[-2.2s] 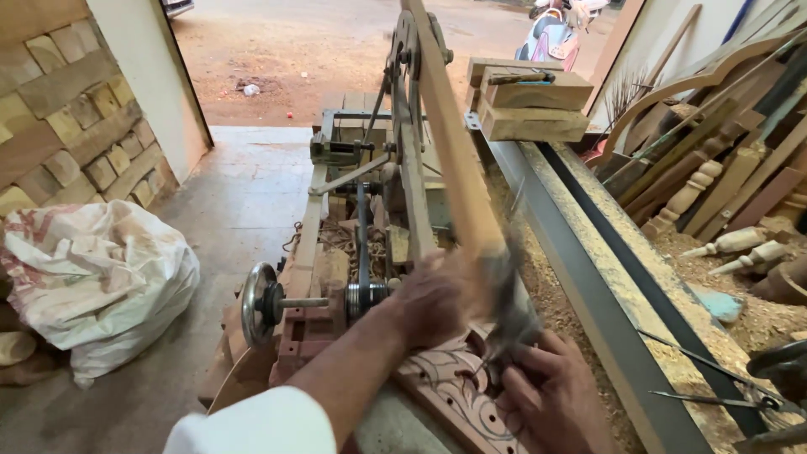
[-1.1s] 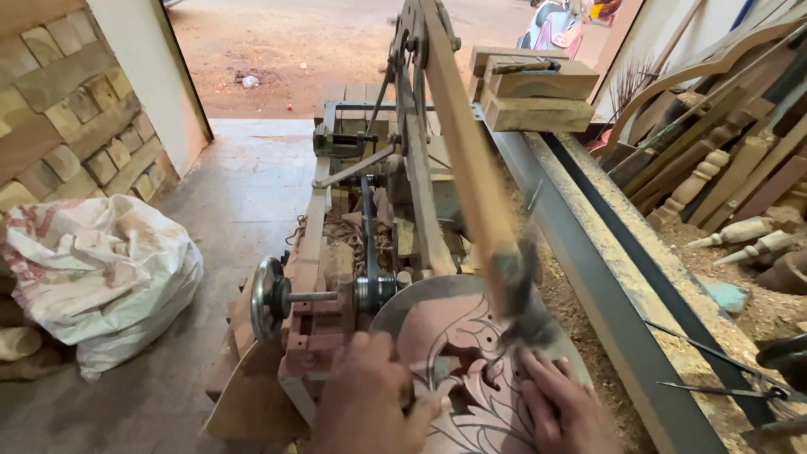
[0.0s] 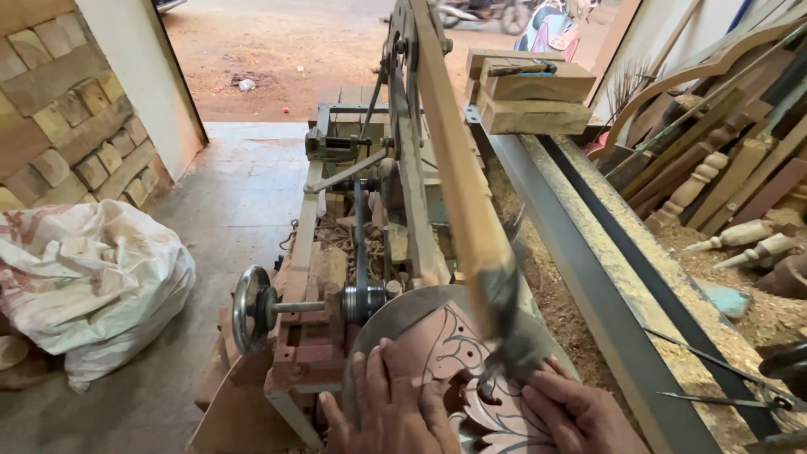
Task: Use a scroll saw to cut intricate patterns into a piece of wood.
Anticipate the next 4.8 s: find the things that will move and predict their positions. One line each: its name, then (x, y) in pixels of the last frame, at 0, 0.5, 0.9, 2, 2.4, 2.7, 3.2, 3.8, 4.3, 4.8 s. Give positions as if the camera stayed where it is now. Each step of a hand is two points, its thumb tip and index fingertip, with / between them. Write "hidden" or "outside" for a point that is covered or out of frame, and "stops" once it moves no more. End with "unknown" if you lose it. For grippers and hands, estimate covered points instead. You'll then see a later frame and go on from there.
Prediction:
left hand: (431, 390)/(382, 341) (428, 378)/(382, 332) (432, 372)/(387, 324) (431, 369)/(387, 320) (433, 365)/(391, 313) (433, 359)/(399, 308) (438, 354)/(404, 301) (437, 348)/(409, 297) (439, 343)/(416, 294) (445, 347)/(422, 291)
right hand: (533, 401)/(518, 380) (528, 389)/(509, 355) (527, 391)/(508, 355) (535, 390)/(517, 356) (538, 392)/(524, 361) (538, 393)/(520, 365) (538, 396)/(524, 367) (537, 395)/(525, 363) (540, 403)/(529, 368) (542, 401)/(533, 375)

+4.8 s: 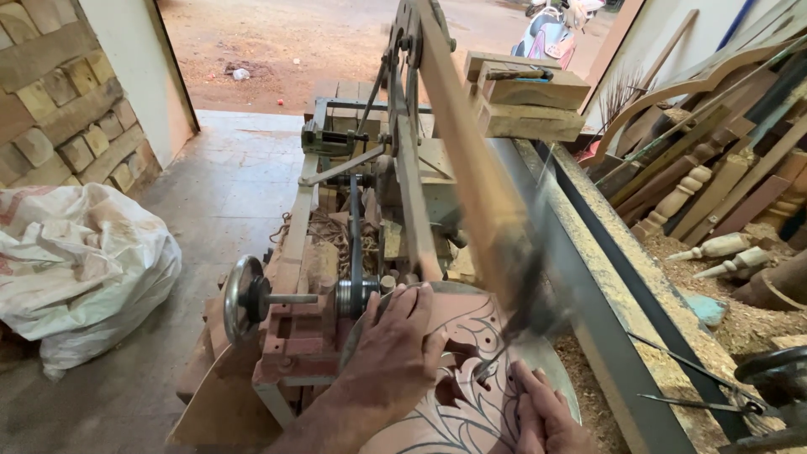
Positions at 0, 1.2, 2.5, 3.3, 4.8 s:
left hand: (441, 341)/(419, 286) (445, 329)/(432, 283) (455, 326)/(450, 280) (464, 322)/(458, 277) (442, 337)/(427, 293)

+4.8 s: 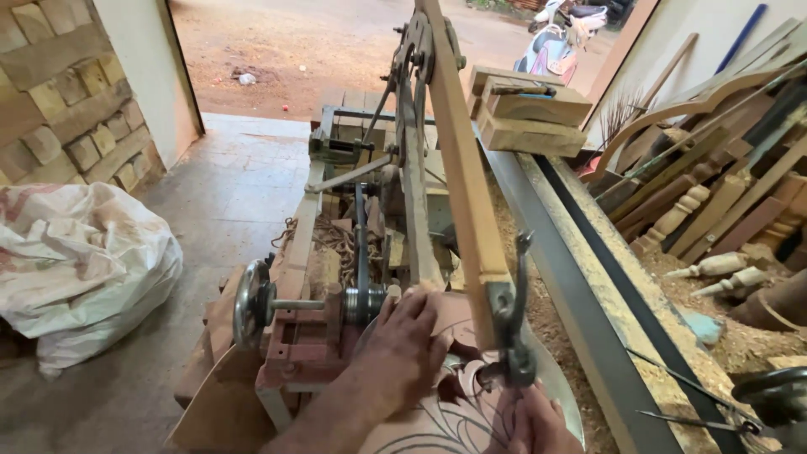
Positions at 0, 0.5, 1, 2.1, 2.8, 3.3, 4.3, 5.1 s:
left hand: (448, 339)/(433, 296) (452, 330)/(454, 289) (455, 341)/(454, 294) (434, 344)/(406, 297) (426, 343)/(396, 295) (422, 345)/(387, 297) (420, 345)/(381, 304) (421, 336)/(383, 298)
right hand: (525, 416)/(527, 373) (499, 407)/(516, 380) (512, 415)/(524, 387) (510, 390)/(509, 366) (507, 386)/(503, 360) (511, 378)/(502, 351) (511, 374)/(500, 361) (513, 376)/(500, 368)

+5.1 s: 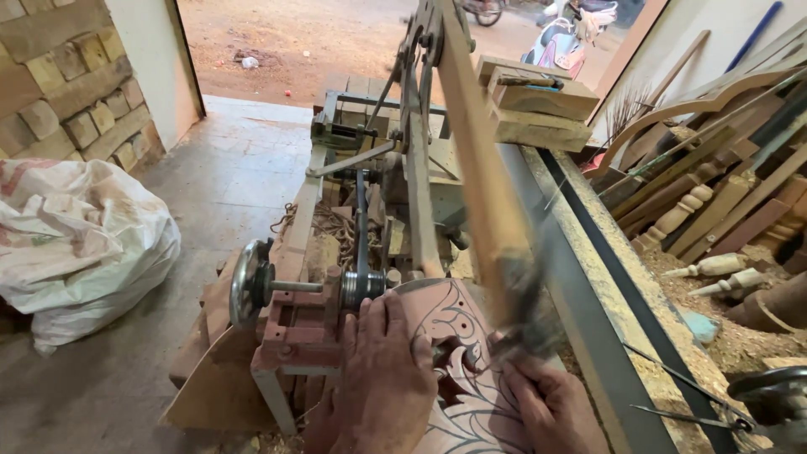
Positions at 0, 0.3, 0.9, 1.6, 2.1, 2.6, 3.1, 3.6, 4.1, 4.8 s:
left hand: (423, 330)/(384, 291) (424, 332)/(386, 287) (427, 329)/(392, 291) (428, 327)/(395, 279) (429, 319)/(405, 279) (432, 322)/(403, 274) (423, 342)/(385, 298) (427, 354)/(385, 306) (441, 328)/(416, 277) (455, 365)/(484, 346)
right hand: (511, 373)/(499, 365) (511, 374)/(501, 366) (516, 375)/(506, 368) (509, 372)/(503, 347) (512, 376)/(506, 363) (509, 368)/(509, 343) (513, 382)/(509, 365) (511, 377)/(504, 366) (511, 385)/(509, 363) (506, 381)/(506, 351)

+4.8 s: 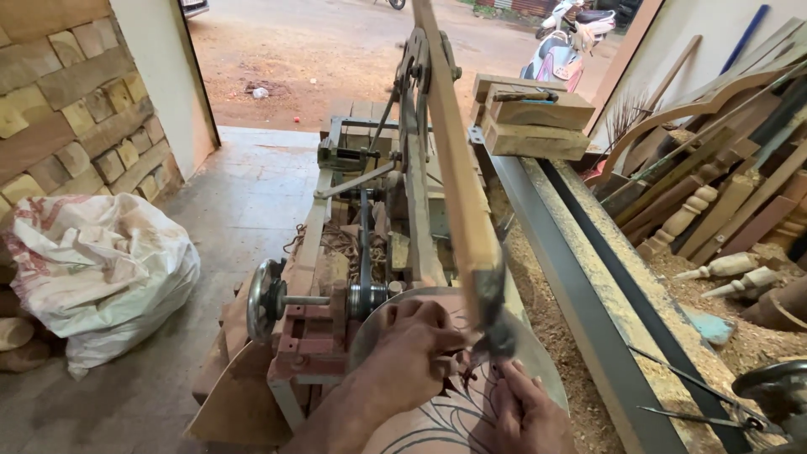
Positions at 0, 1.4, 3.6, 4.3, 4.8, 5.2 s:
wooden panel with floral pattern: (440, 396) (444, 384) (472, 378) (444, 389) stops
left hand: (446, 368)/(473, 349) (432, 348)/(404, 305) (432, 352)/(422, 316) (419, 351)/(400, 332) (418, 368)/(406, 341) (415, 382)/(402, 356)
right hand: (502, 385)/(501, 356) (496, 382)/(488, 360) (527, 450)/(550, 422) (510, 356)/(505, 325) (505, 346)/(492, 346) (492, 337)/(474, 330)

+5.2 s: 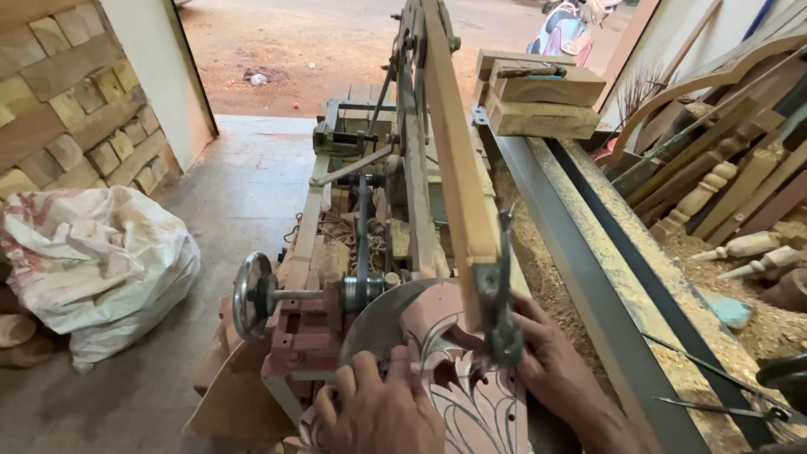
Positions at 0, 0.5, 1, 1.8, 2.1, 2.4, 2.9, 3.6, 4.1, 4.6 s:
left hand: (413, 385)/(400, 355) (416, 387)/(399, 352) (419, 383)/(401, 349) (417, 375)/(403, 339) (413, 372)/(402, 338) (412, 364)/(401, 327) (420, 354)/(390, 339) (417, 356)/(396, 338) (416, 352)/(394, 335) (420, 345)/(397, 338)
right hand: (496, 334)/(476, 326) (503, 331)/(483, 314) (500, 339)/(478, 318) (516, 334)/(498, 319) (507, 328)/(492, 311) (506, 327)/(488, 309) (494, 343)/(467, 343) (501, 344)/(481, 349) (488, 330)/(480, 305) (499, 344)/(485, 340)

